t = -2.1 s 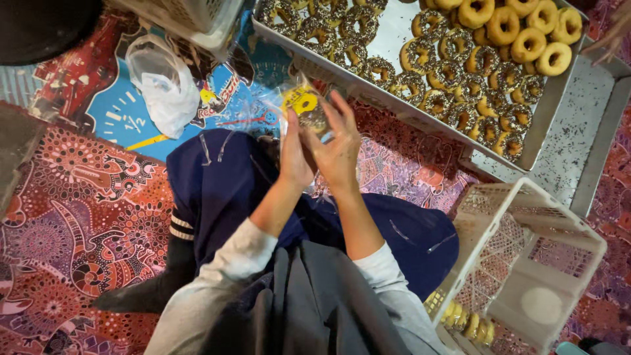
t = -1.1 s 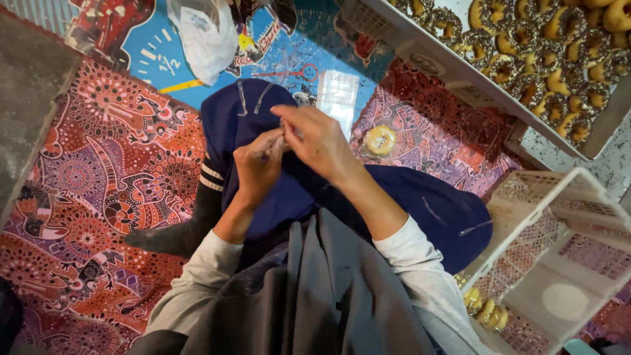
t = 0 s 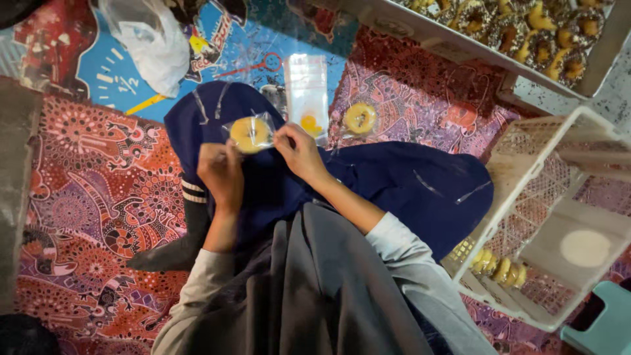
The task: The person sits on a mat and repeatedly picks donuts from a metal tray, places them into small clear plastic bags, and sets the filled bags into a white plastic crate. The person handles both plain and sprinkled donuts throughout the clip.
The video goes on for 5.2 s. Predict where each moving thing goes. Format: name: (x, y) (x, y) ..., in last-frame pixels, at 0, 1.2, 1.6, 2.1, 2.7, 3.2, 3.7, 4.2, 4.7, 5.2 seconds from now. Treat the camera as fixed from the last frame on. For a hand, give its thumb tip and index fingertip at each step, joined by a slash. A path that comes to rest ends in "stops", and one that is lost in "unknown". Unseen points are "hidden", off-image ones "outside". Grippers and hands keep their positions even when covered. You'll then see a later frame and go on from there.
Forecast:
bagged donut: (359, 118) (472, 180) hidden hidden hidden hidden hidden hidden hidden hidden
sprinkled donut in clear bag: (250, 134) (457, 175) hidden hidden hidden hidden hidden hidden hidden hidden
sprinkled donut: hidden hidden hidden hidden hidden hidden hidden (303, 43) (255, 93) (242, 153)
clear plastic bag with yellow logo: hidden hidden hidden (303, 82) (308, 84) (300, 48) (251, 20) (278, 21) (253, 90) (241, 150)
left hand: (230, 136)/(231, 146) (381, 126)/(374, 126) (302, 79)/(301, 66) (305, 88)/(307, 84) (303, 64)/(293, 45) (283, 21)/(271, 3) (216, 4)/outside (232, 16)/outside (272, 127)/(266, 104) (226, 134)/(229, 124)
right hand: (275, 135)/(278, 134) (481, 181)/(481, 163) (530, 218)/(522, 208) (381, 108)/(387, 91) (325, 84)/(329, 64) (320, 61)/(316, 40) outside (305, 62)/(313, 23) (278, 106)/(267, 76) (234, 141)/(221, 130)

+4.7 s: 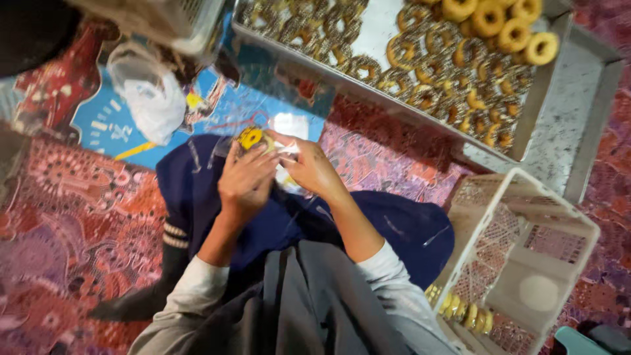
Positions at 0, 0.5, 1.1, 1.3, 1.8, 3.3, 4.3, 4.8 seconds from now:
sprinkled donut: (258, 144) (236, 196) (246, 185) (249, 191) (258, 174) hidden (341, 168) (341, 168)
clear plastic bag with yellow logo: (256, 142) (236, 194) (246, 183) (249, 188) (258, 174) hidden (341, 168) (341, 168)
sprinkled donut: hidden hidden hidden hidden hidden hidden outside (259, 107)
clear plastic bag with yellow logo: hidden hidden hidden hidden hidden (308, 106) (213, 82) (256, 98)
left hand: (272, 174)/(269, 154) (227, 178)/(230, 169) (210, 176)/(211, 165) (222, 175)/(231, 171) (248, 185)/(246, 187) (309, 140)/(307, 128) (191, 88)/(208, 78) (258, 113)/(254, 96)
right hand: (279, 157)/(271, 131) (237, 184)/(227, 173) (254, 181)/(246, 172) (258, 167)/(248, 167) (276, 172)/(282, 173) (306, 133)/(306, 120) (340, 27)/outside (268, 131)/(280, 87)

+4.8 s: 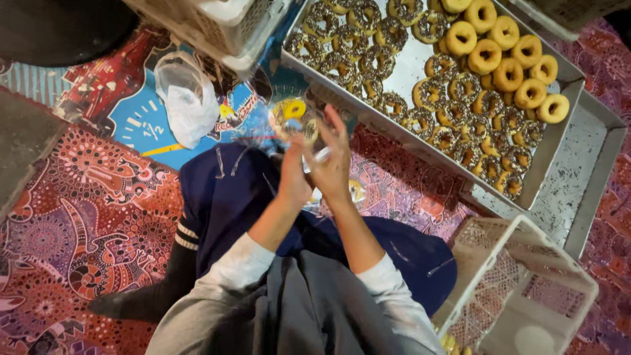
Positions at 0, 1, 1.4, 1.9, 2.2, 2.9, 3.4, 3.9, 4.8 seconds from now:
sprinkled donut: (295, 124) (246, 217) (257, 198) (228, 195) (260, 196) (320, 196) (354, 195) stops
clear plastic bag with yellow logo: (293, 116) (243, 212) (254, 189) (228, 195) (260, 196) (320, 196) (354, 195) stops
clear plastic bag with yellow logo: hidden hidden hidden hidden hidden (311, 168) (335, 148) (307, 119) (286, 109)
left hand: (291, 131)/(286, 116) (237, 201)/(241, 194) (239, 203)/(234, 192) (211, 201)/(209, 207) (247, 205)/(245, 214) (319, 178)/(320, 175) (328, 158)/(328, 149) (299, 108)/(298, 106) (261, 106)/(286, 100)
right hand: (298, 148)/(317, 109) (243, 202)/(235, 191) (266, 209)/(264, 188) (261, 193)/(259, 189) (278, 205)/(285, 201) (333, 174)/(341, 167) (338, 168)/(344, 147) (425, 70)/(431, 67) (445, 88)/(438, 69)

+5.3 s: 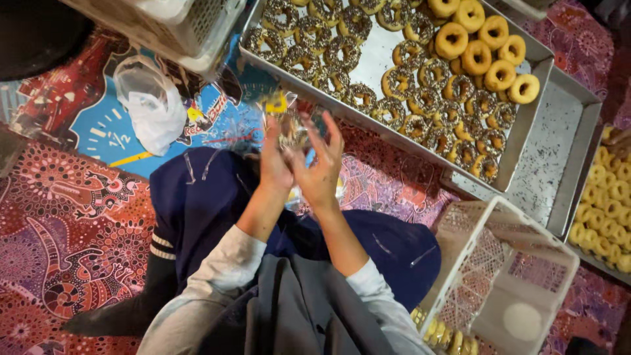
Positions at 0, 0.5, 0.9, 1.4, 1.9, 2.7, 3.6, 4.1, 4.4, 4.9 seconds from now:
sprinkled donut: (338, 185) (338, 185) (338, 185) (338, 185) (338, 185) (338, 185) (338, 185) (340, 205) (368, 214) hidden
clear plastic bag with yellow logo: (338, 185) (338, 185) (338, 185) (338, 185) (338, 185) (338, 185) (338, 185) (340, 205) (368, 214) hidden
sprinkled donut: (290, 128) (267, 134) (237, 210) (226, 224) (229, 228) (230, 201) (238, 207) (339, 202) (366, 213) (451, 313)
clear plastic bag with yellow logo: (282, 112) (267, 134) (236, 208) (222, 217) (228, 222) (229, 196) (238, 207) (339, 202) (366, 213) (451, 313)
left hand: (270, 116)/(285, 103) (290, 186)/(285, 174) (233, 208)/(228, 195) (194, 202)/(205, 196) (206, 204)/(217, 198) (199, 203)/(203, 196) (228, 210)/(226, 218) (339, 194)/(332, 192) (352, 201)/(351, 197) (287, 174)/(287, 174)
right hand: (290, 152)/(307, 122) (278, 160)/(289, 130) (251, 202)/(251, 201) (234, 237)/(227, 203) (228, 214)/(227, 202) (250, 219)/(248, 194) (264, 209)/(266, 206) (351, 196)/(360, 196) (376, 220)/(380, 205) (451, 317)/(470, 317)

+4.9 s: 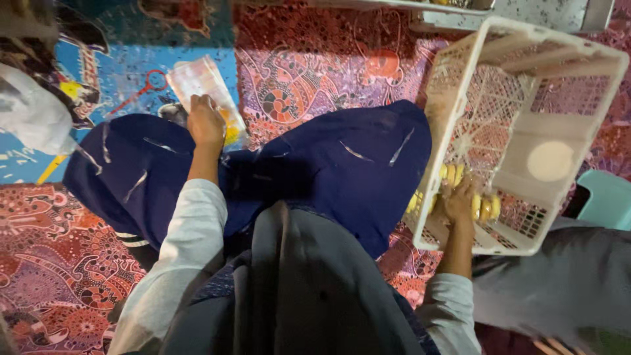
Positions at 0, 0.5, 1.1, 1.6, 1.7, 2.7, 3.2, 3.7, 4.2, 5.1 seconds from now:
sprinkled donut: hidden hidden hidden hidden outside (149, 45) (135, 205) (137, 203) (145, 183) hidden
clear plastic bag with yellow logo: (207, 101) (263, 103) (233, 20) outside outside (136, 39) (132, 199) (132, 198) (143, 181) hidden
left hand: (210, 106)/(211, 105) (261, 113)/(250, 87) (225, 65)/(191, 26) outside outside (192, 136)/(124, 84) (88, 202)/(102, 192) (82, 210)/(83, 198) (90, 198)/(104, 193) (214, 117)/(215, 113)
right hand: (453, 184)/(476, 176) (271, 94)/(266, 78) (242, 62)/(233, 27) outside outside (159, 89)/(143, 32) (108, 215)/(115, 211) (159, 168)/(146, 149) (134, 168)/(131, 169) (242, 95)/(250, 79)

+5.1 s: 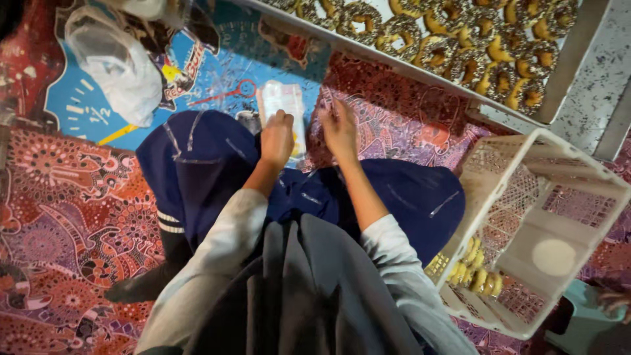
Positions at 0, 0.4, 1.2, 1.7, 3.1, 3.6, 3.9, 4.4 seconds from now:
sprinkled donut: hidden hidden hidden (369, 73) (221, 205) (228, 201) (209, 176) (315, 143)
clear plastic bag with yellow logo: (282, 113) (292, 113) (303, 36) (278, 27) (216, 204) (225, 194) (209, 176) (315, 143)
left hand: (291, 128)/(293, 124) (289, 96)/(285, 77) (272, 14)/(283, 14) (236, 12)/(275, 4) (210, 197)/(211, 189) (184, 190)/(197, 177) (190, 196)/(197, 198) (286, 146)/(278, 144)
right hand: (323, 116)/(333, 105) (317, 112)/(324, 93) outside (400, 73)/(397, 45) (224, 172)/(211, 159) (233, 184)/(222, 176) (241, 168)/(241, 167) (323, 136)/(331, 125)

